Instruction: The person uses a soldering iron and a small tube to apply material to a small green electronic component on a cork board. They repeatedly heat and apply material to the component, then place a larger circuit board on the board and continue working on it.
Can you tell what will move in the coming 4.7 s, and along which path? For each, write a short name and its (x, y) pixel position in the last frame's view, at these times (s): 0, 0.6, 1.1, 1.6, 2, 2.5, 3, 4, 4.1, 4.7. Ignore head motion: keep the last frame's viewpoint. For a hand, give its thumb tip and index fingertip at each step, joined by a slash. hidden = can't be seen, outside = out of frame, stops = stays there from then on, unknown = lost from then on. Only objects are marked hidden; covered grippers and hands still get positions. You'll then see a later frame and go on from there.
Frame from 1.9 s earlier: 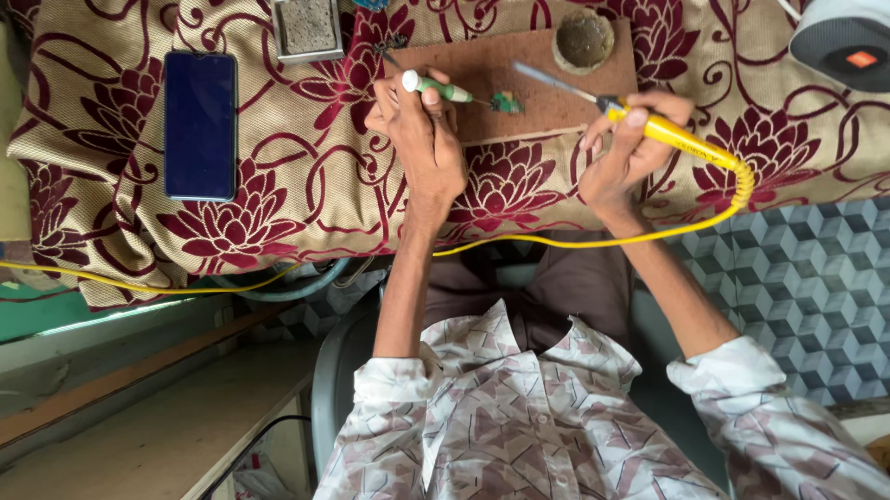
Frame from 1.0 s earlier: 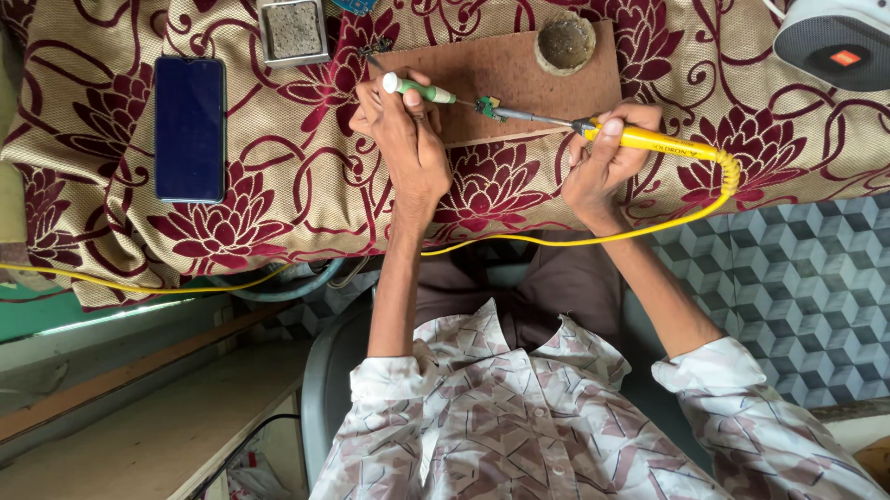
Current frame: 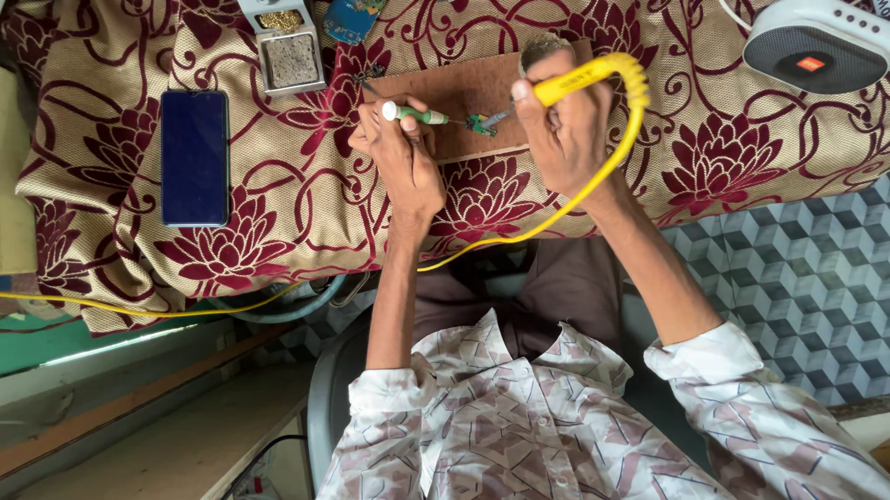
yellow soldering iron: (556, 87) (524, 78) (592, 116) (640, 168) (640, 172) (635, 170) (639, 167) (640, 124) (636, 121) (629, 122)
green and white mini screwdriver: (421, 117) (422, 116) (426, 115) (449, 118) (469, 121) (462, 118) (453, 112) (444, 123) (438, 119) (451, 92)
left hand: (403, 115)/(419, 113) (409, 112)/(424, 114) (410, 113)/(420, 108) (421, 124)/(428, 113) (427, 124)/(435, 112) (419, 129)/(427, 114) (425, 124)/(431, 120) (413, 181)/(438, 144) (417, 182)/(434, 147) (453, 177)/(460, 148)
right hand: (519, 86)/(529, 101) (487, 89)/(506, 95) (551, 94)/(556, 112) (616, 158)/(626, 146) (616, 158)/(626, 148) (610, 153)/(618, 146) (616, 152)/(622, 145) (618, 111)/(635, 98) (617, 111)/(631, 100) (603, 114)/(621, 98)

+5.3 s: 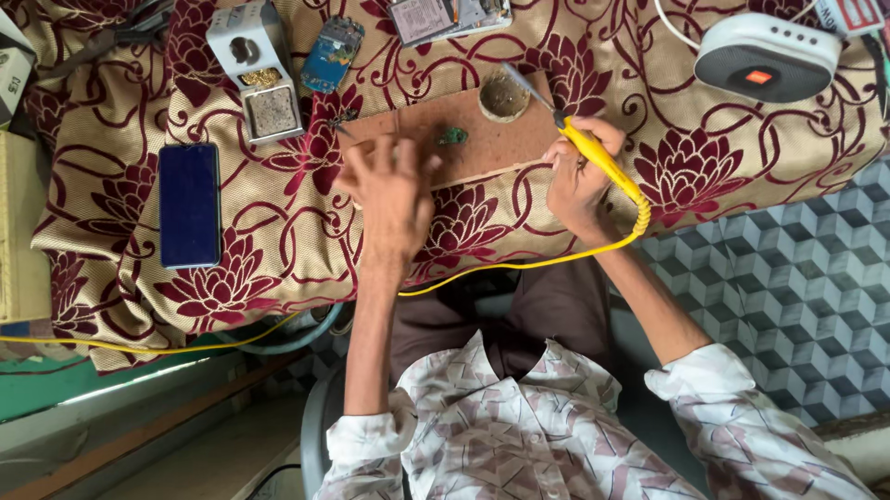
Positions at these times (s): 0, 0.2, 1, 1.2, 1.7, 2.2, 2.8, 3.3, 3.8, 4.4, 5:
yellow soldering iron: (587, 146) (589, 144) (585, 137) (588, 147) (588, 139) (589, 142) (599, 148) (580, 147) (584, 150) (567, 166) (571, 164)
green and white mini screwdriver: (391, 139) (391, 139) (399, 157) (404, 168) (382, 175) (377, 176) (384, 175) (377, 176) (387, 168) (378, 163) (374, 161)
left hand: (421, 173)/(421, 150) (456, 162)/(451, 132) (382, 212)/(395, 175) (387, 201)/(385, 174) (369, 187)/(355, 170) (360, 172)/(365, 160) (358, 166)/(361, 149) (350, 162)/(352, 144) (368, 150)/(374, 135) (359, 155)/(358, 132) (375, 150)/(336, 118)
right hand: (562, 139)/(579, 123) (571, 134)/(583, 117) (570, 132)/(581, 111) (569, 140)/(579, 122) (565, 133)/(574, 116) (567, 135)/(574, 116) (579, 140)/(590, 122) (558, 145)/(565, 124) (568, 148)/(561, 127) (548, 164)/(543, 148) (548, 154)/(542, 146)

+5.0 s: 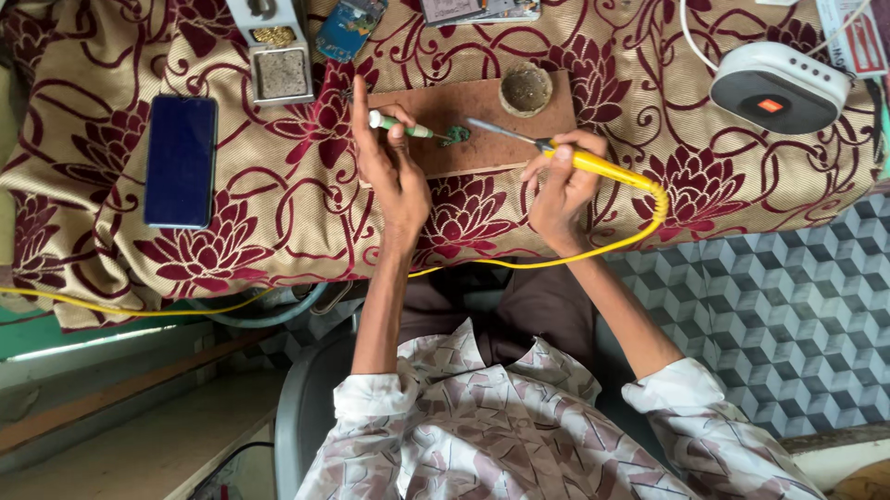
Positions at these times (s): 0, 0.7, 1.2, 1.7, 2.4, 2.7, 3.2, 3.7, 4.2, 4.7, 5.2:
yellow soldering iron: (587, 161) (583, 160) (585, 158) (582, 158) (591, 162) (591, 161) (595, 163) (593, 154) (552, 130) (522, 113) (595, 162)
left hand: (393, 121)/(357, 81) (397, 146)/(341, 83) (396, 148)/(336, 85) (394, 144)/(340, 92) (397, 140)/(334, 88) (394, 134)/(332, 88) (393, 124)/(334, 90) (396, 131)/(336, 90) (402, 152)/(334, 81) (381, 121)/(325, 79) (400, 114)/(351, 78)
right hand: (566, 149)/(560, 140) (558, 147)/(552, 140) (563, 145)/(554, 141) (559, 144)/(552, 140) (572, 148)/(563, 144) (572, 145)/(563, 142) (577, 147)/(568, 143) (573, 136)/(565, 139) (521, 117)/(546, 116) (491, 106)/(509, 127) (576, 137)/(575, 138)

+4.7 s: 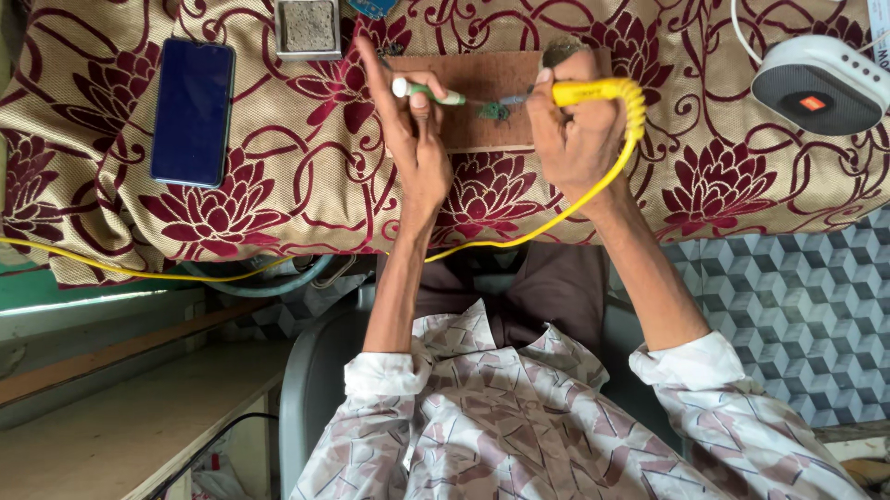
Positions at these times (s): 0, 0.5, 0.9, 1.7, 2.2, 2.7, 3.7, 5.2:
yellow soldering iron: (570, 93) (636, 151) (639, 169) (651, 163) (648, 162) (640, 164) (638, 162) (635, 150)
green and white mini screwdriver: (438, 94) (451, 95) (454, 92) (455, 109) (468, 112) (431, 97) (446, 107) (441, 112)
small green circuit board: (494, 111) (500, 103) (502, 108) (504, 126) (505, 122) (489, 126) stops
left hand: (417, 92)/(360, 42) (438, 86)/(391, 43) (440, 85)/(405, 38) (434, 103)/(382, 59) (449, 102)/(401, 49) (405, 102)/(358, 58) (429, 103)/(395, 55) (418, 107)/(377, 63)
right hand: (538, 84)/(555, 108) (619, 123)/(616, 125) (627, 156)/(619, 144) (643, 161)/(635, 136) (635, 161)/(626, 137) (629, 159)/(622, 136) (626, 156)/(616, 139) (629, 138)/(609, 134)

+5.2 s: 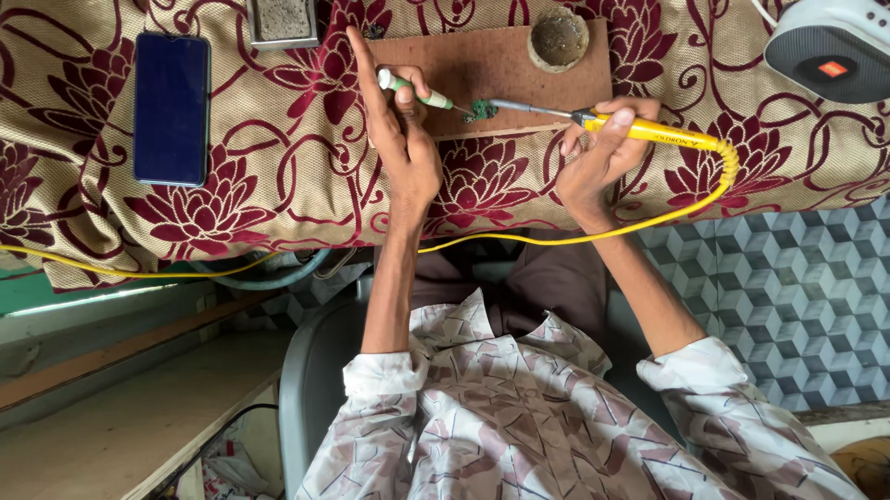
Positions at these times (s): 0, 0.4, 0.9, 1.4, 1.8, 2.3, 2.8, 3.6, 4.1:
yellow soldering iron: (633, 128) (630, 130) (631, 131) (602, 118) (554, 88) (526, 45) (539, 46) (641, 145) (636, 137)
green and white mini screwdriver: (423, 93) (420, 91) (422, 93) (414, 92) (401, 90) (402, 98) (405, 99) (413, 97) (426, 100)
left hand: (398, 88)/(350, 42) (403, 99)/(350, 41) (405, 106)/(346, 38) (396, 95)/(339, 45) (377, 80)/(323, 42) (387, 88)/(334, 46) (389, 96)/(341, 54) (394, 89)/(347, 44) (402, 88)/(390, 51)
right hand: (625, 114)/(605, 110) (624, 114)/(606, 112) (624, 111)/(606, 113) (574, 91)/(573, 103) (518, 55)/(535, 100) (505, 56)/(539, 55) (515, 49)/(564, 38) (639, 123)/(627, 125) (645, 129)/(619, 117)

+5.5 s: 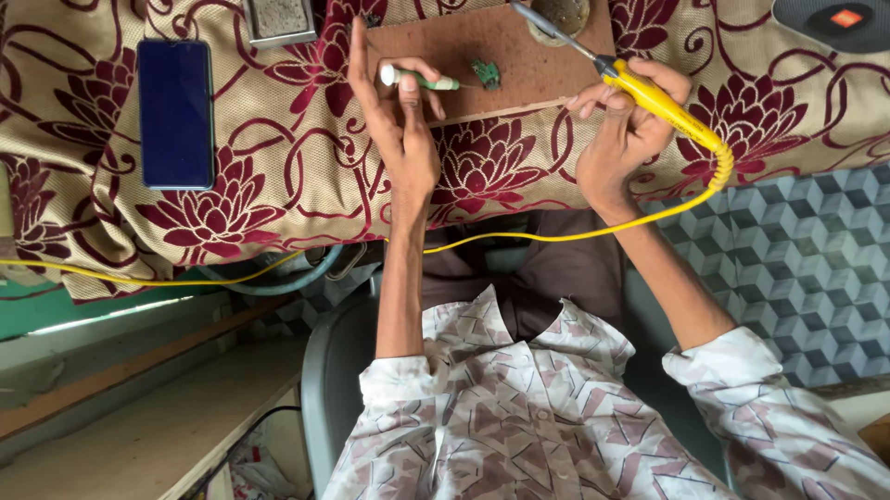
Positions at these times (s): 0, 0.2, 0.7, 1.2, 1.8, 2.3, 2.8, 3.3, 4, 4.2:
left hand: (407, 72)/(358, 22) (422, 72)/(362, 23) (397, 82)/(354, 39) (403, 81)/(357, 38) (397, 79)/(355, 39) (404, 83)/(355, 39) (411, 68)/(374, 23) (427, 98)/(370, 15) (423, 101)/(362, 16) (432, 106)/(375, 20)
right hand: (617, 85)/(634, 68) (621, 86)/(635, 69) (620, 83)/(631, 65) (616, 93)/(623, 73) (639, 85)/(627, 75) (637, 86)/(626, 77) (641, 81)/(626, 83) (633, 71)/(620, 82) (623, 66)/(613, 79) (624, 67)/(615, 77)

